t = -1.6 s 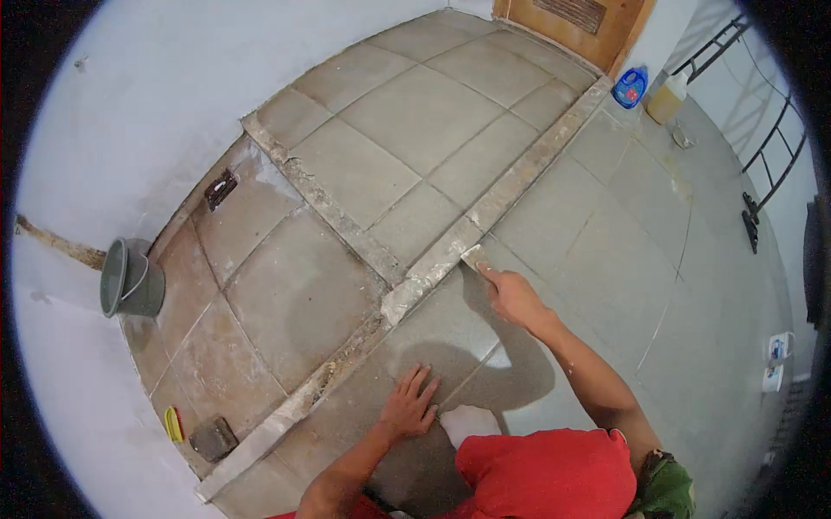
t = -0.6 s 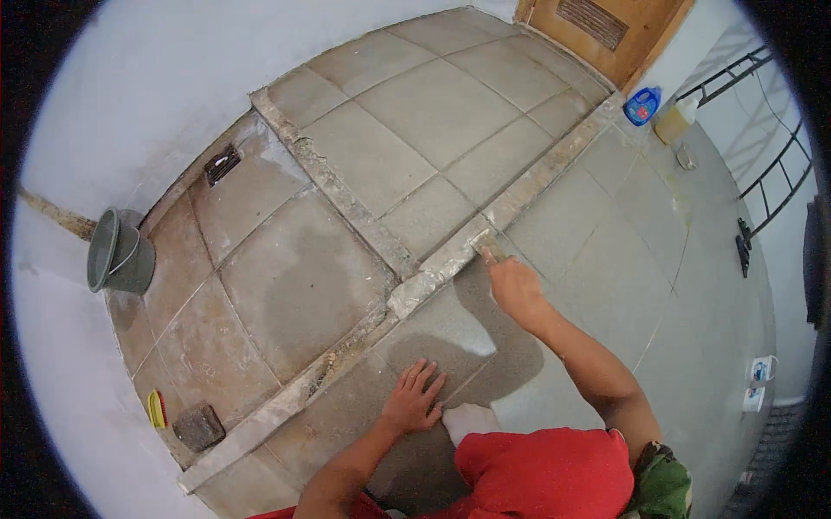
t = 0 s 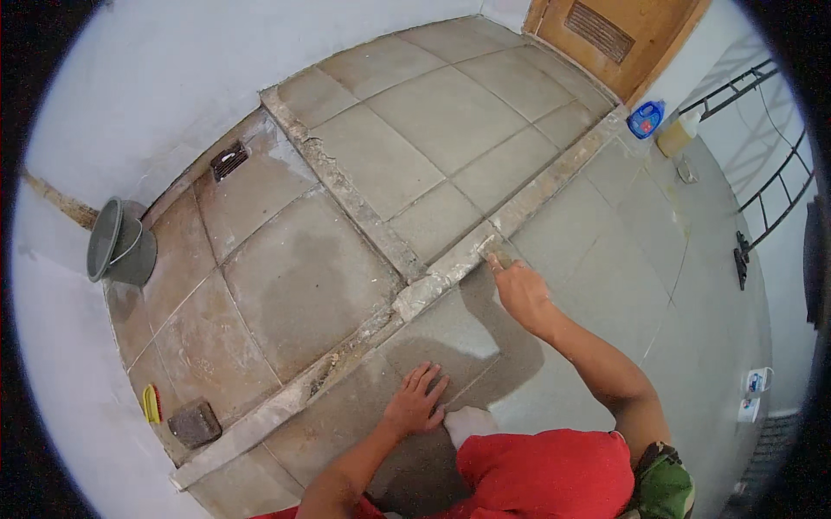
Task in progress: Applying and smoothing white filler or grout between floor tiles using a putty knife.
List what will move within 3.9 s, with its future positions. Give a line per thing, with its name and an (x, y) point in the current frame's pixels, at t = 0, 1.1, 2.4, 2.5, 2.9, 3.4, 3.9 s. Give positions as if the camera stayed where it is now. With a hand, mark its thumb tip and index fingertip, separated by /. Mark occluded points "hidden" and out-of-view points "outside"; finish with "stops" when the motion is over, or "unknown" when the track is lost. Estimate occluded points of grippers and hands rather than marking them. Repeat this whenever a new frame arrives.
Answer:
putty knife with wooden handle: (499, 261) (497, 258) (449, 318) (446, 321) (448, 326) (475, 304) (482, 287)
right hand: (508, 276)/(496, 251) (505, 269)/(494, 247) (470, 342)/(451, 315) (469, 349)/(446, 320) (470, 354)/(446, 324) (490, 323)/(477, 301) (493, 308)/(479, 283)

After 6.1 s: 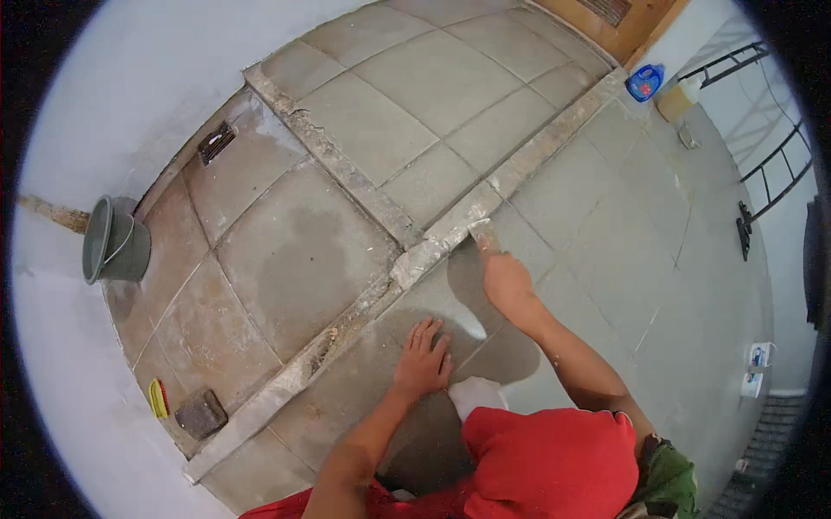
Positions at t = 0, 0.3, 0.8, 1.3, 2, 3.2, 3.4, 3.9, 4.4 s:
putty knife with wooden handle: (488, 244) (489, 247) (489, 247) (498, 234) (500, 232) (504, 229) (500, 231) (503, 224) (502, 220)
right hand: (491, 269)/(483, 237) (494, 273)/(487, 237) (495, 267)/(487, 237) (502, 254)/(498, 223) (507, 250)/(503, 218) (514, 256)/(501, 219) (512, 256)/(500, 221) (511, 250)/(498, 215) (511, 245)/(498, 215)

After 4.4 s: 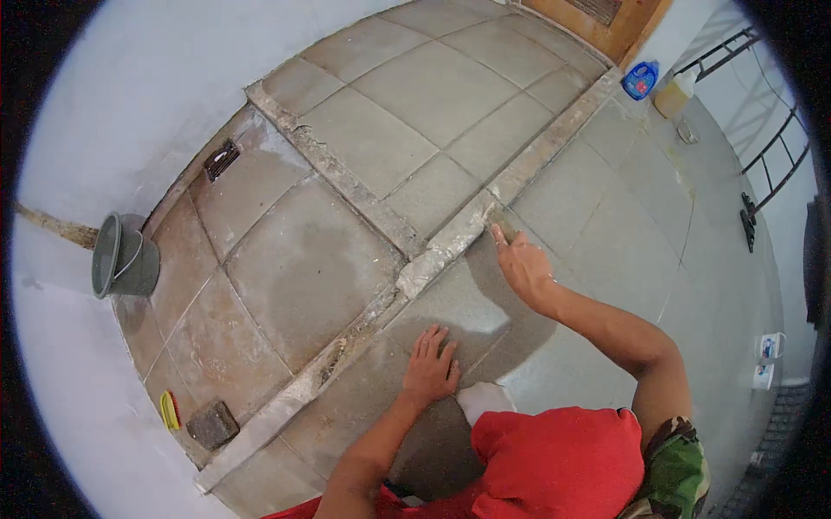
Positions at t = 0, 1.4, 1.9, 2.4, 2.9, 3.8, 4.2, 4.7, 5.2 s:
putty knife with wooden handle: (503, 227) (499, 221) (492, 242) (482, 261) (479, 260) (482, 254) stops
right hand: (513, 252)/(498, 222) (507, 241)/(493, 215) (501, 259)/(490, 232) (493, 284)/(478, 251) (488, 282)/(478, 249) (489, 275)/(477, 249) (491, 279)/(479, 251) (489, 281)/(478, 248) (489, 275)/(476, 245)

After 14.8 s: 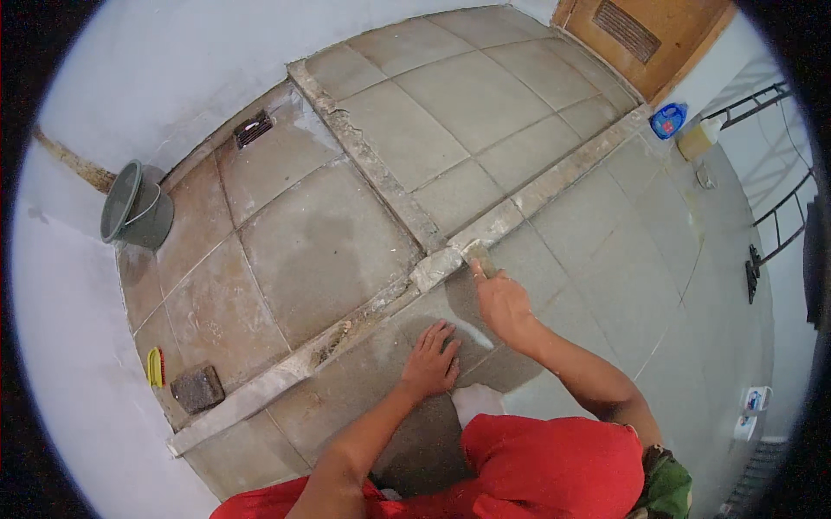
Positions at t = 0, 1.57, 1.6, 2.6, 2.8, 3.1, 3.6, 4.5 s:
right hand: (490, 287)/(480, 255) (489, 289)/(479, 258) (490, 289)/(479, 258) (493, 290)/(481, 255) (492, 289)/(480, 254) (493, 291)/(480, 255) (490, 287)/(478, 254) (489, 306)/(477, 270)

